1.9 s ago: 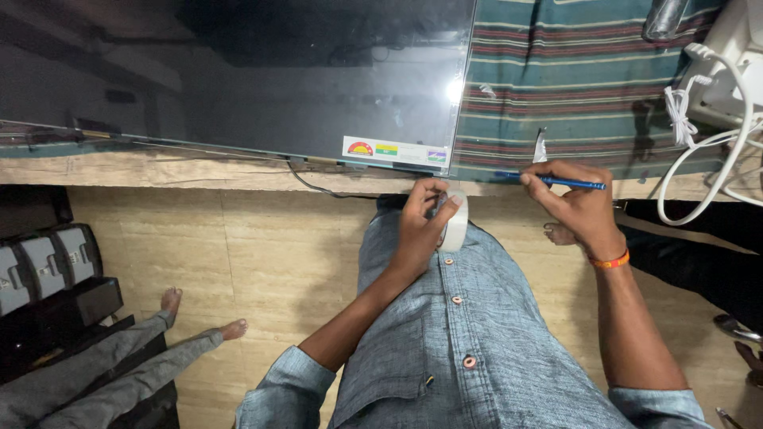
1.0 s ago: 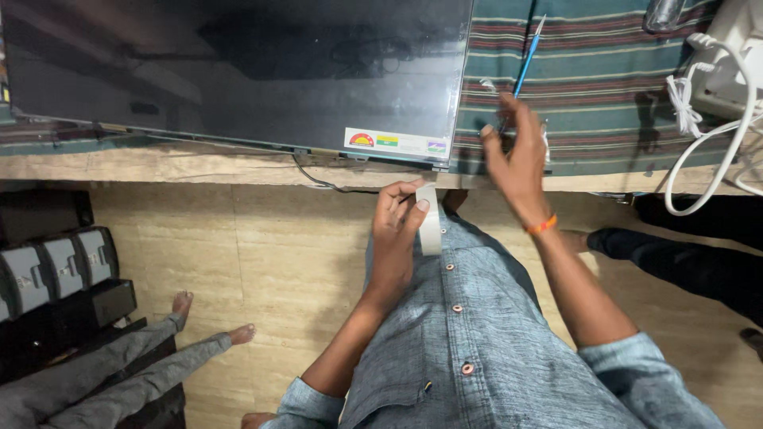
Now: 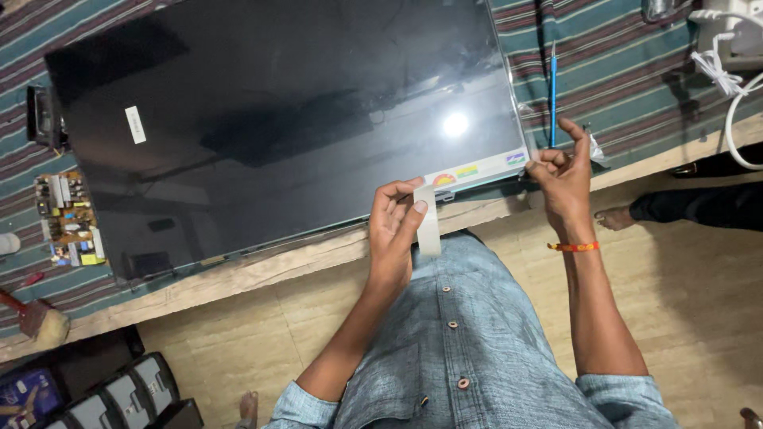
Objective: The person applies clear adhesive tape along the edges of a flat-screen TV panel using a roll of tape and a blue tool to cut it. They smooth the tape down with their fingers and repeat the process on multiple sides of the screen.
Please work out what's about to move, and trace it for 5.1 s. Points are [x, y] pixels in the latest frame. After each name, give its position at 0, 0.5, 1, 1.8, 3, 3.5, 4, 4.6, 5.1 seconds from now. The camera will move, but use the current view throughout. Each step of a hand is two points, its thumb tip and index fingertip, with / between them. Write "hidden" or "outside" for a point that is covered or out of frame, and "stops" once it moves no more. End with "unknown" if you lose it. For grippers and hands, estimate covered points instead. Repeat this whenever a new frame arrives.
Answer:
roll of clear tape: [427, 220] [361, 211] [256, 215] [23, 236] [101, 213] [81, 239] [89, 188] [77, 186] [80, 184]
blue craft knife: [553, 95] [525, 75] [359, 109] [112, 160] [10, 186] stops
left hand: [422, 205]/[411, 186] [343, 203]/[335, 186] [245, 208]/[237, 188] [4, 235]/[3, 223] [75, 195]/[81, 195] outside/[12, 156] [46, 79]/[52, 84] [52, 77]/[53, 84] [53, 77]/[52, 86]
right hand: [527, 163]/[559, 122] [523, 100]/[537, 97] unknown

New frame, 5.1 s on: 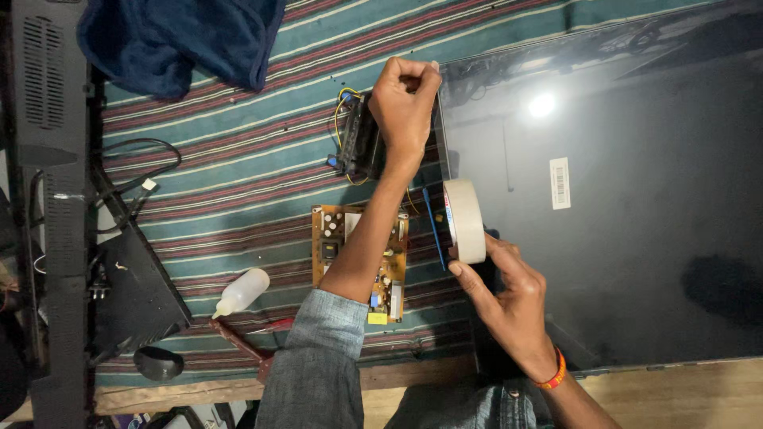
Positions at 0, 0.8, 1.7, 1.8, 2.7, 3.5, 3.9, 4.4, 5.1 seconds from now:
roll of clear tape: [464, 222] [464, 222] [465, 208] [464, 208] [464, 203] [462, 204] [463, 207] [459, 204] [476, 276]
left hand: [434, 63]/[425, 74] [440, 72]/[427, 68] [438, 77]/[442, 65] [437, 76]/[442, 65] [453, 123]/[441, 59] [449, 102]/[447, 77] [439, 66]/[445, 71] [425, 76]/[431, 73] [440, 110]/[434, 120]
right hand: [455, 266]/[466, 234] [455, 264]/[470, 231] [455, 224]/[484, 187] [456, 222]/[483, 186] [457, 215]/[481, 176] [449, 219]/[476, 177] [447, 217]/[474, 178] [444, 215]/[470, 176] [457, 303]/[505, 285]

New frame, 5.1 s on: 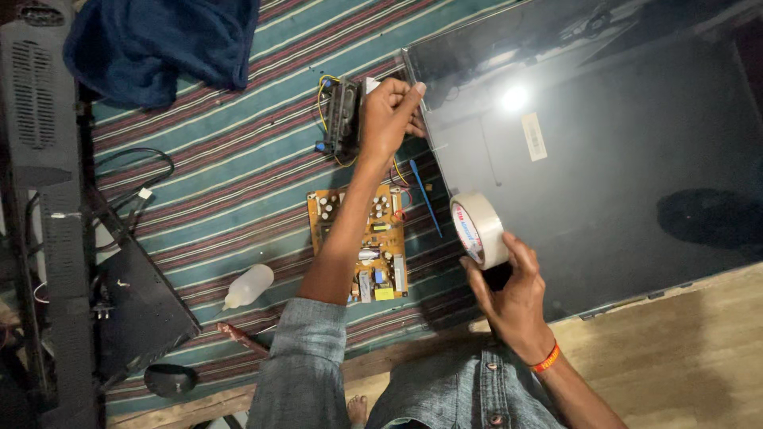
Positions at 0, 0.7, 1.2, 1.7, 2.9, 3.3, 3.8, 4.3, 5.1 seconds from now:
roll of clear tape: [478, 230] [469, 227] [468, 224] [468, 225] [462, 229] [461, 230] [467, 250] [478, 283] [473, 267]
left hand: [421, 86]/[417, 98] [424, 87]/[419, 101] [423, 88]/[419, 101] [436, 129]/[414, 94] [425, 129]/[420, 139] [431, 157]/[423, 148] [435, 162]/[426, 164] stops
right hand: [465, 261]/[507, 231] [460, 246]/[470, 209] [458, 243]/[468, 208] [457, 240]/[467, 204] [449, 242]/[458, 208] [446, 245]/[458, 207] [456, 275]/[478, 239] [469, 319]/[500, 291] [464, 286]/[475, 249]

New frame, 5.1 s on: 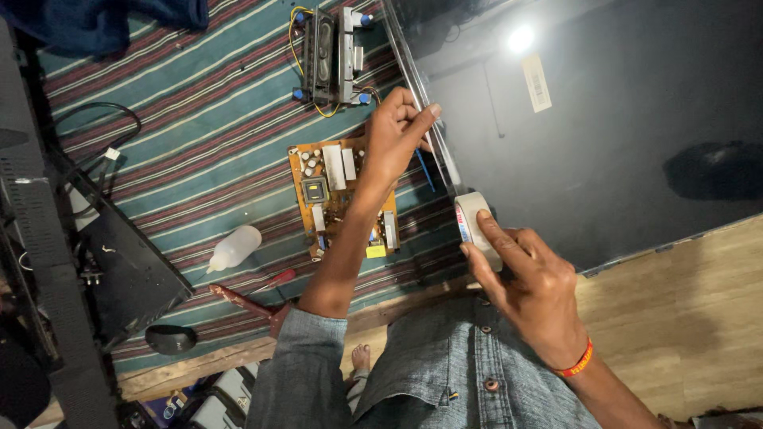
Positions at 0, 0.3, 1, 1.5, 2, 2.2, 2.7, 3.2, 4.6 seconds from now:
roll of clear tape: [478, 231] [477, 229] [484, 229] [485, 232] [473, 237] [472, 240] [470, 242] [467, 248] [480, 294]
left hand: [437, 107]/[427, 111] [438, 107]/[431, 107] [460, 151]/[406, 78] [436, 78]/[428, 91] [462, 162]/[447, 147] [455, 153]/[446, 164] [440, 127]/[440, 158] [454, 159]/[442, 161] [455, 161]/[442, 162]
right hand: [469, 251]/[482, 211] [468, 249]/[479, 208] [472, 246]/[485, 206] [473, 245]/[486, 210] [464, 246]/[477, 213] [465, 244]/[477, 212] [466, 243]/[480, 211] [454, 281]/[479, 235] [460, 305]/[484, 273]

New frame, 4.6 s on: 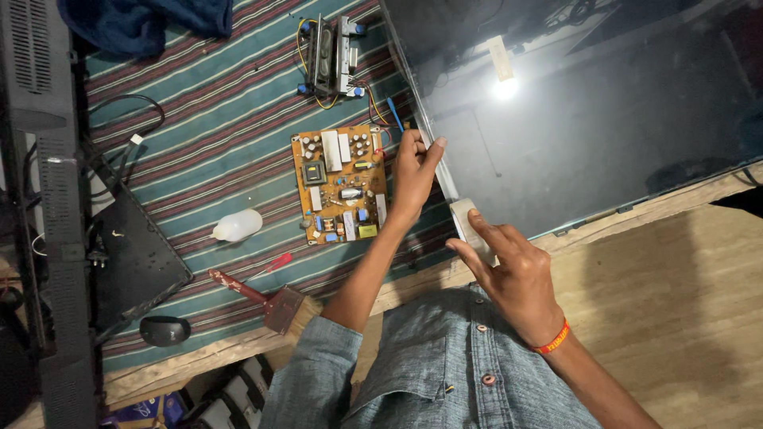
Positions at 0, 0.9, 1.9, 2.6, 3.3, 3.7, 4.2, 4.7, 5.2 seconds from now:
roll of clear tape: [471, 232] [470, 229] [468, 230] [483, 284] [489, 288] [491, 290] [493, 276] [493, 268] [496, 267]
left hand: [441, 141]/[430, 145] [456, 174]/[427, 130] [440, 153]/[430, 159] [441, 187]/[431, 187] [450, 180]/[440, 182] [452, 179]/[443, 179] [455, 163]/[446, 167] [455, 156]/[448, 158] [458, 155]/[451, 160]
right hand: [454, 247]/[472, 211] [453, 243]/[472, 210] [452, 243]/[469, 212] [471, 311]/[495, 274] [483, 322]/[491, 290] [485, 323]/[493, 295] [487, 308]/[494, 279] [488, 298]/[494, 270] [490, 297]/[498, 271]

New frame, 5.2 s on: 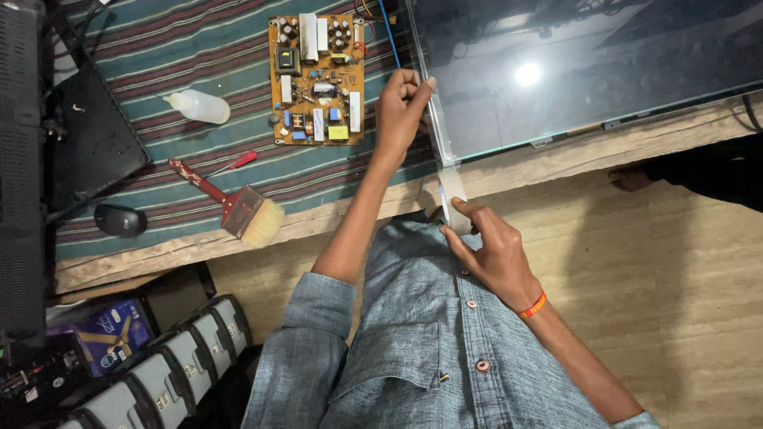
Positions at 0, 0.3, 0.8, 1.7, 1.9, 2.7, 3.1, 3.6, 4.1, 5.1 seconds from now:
blue craft knife: [390, 32] [390, 32] [390, 32] [390, 32] [377, 3] [350, 7] [551, 120] [513, 135] [511, 127] [515, 127]
left hand: [432, 81]/[424, 89] [437, 92]/[424, 77] [451, 163]/[430, 126] [453, 167]/[443, 172] [456, 169]/[446, 175] [450, 173]/[442, 174] [443, 169]/[439, 175] [434, 165]/[435, 171] stops
right hand: [444, 232]/[455, 204] [446, 232]/[456, 202] [446, 237]/[455, 205] [457, 179]/[459, 154] [392, 51]/[394, 39] outside [532, 118]/[527, 111] [493, 149]/[489, 141] stops

